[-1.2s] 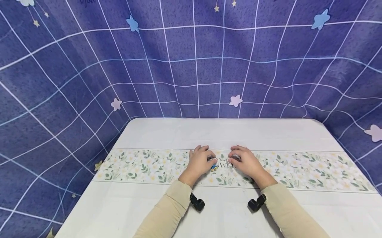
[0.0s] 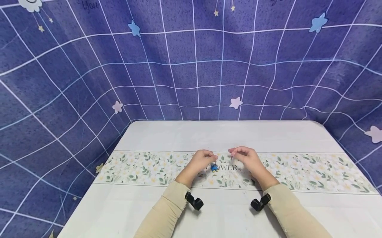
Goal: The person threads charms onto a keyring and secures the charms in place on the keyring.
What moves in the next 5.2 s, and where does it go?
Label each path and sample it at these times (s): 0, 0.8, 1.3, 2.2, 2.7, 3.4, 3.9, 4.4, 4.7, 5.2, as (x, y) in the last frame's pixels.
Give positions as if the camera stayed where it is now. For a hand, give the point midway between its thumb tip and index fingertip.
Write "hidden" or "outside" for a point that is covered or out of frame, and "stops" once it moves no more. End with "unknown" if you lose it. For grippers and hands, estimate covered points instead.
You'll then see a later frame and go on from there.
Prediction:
small blue charm: (214, 167) (218, 161) (218, 161) (215, 163) (216, 165) (216, 166) (216, 166) (216, 166) stops
small metal keyring: (232, 157) (231, 151) (229, 152) (222, 156) stops
right hand: (228, 154) (228, 147) (226, 150) (220, 156) (219, 158) (220, 159) (221, 159) (220, 159) (220, 155) (220, 155)

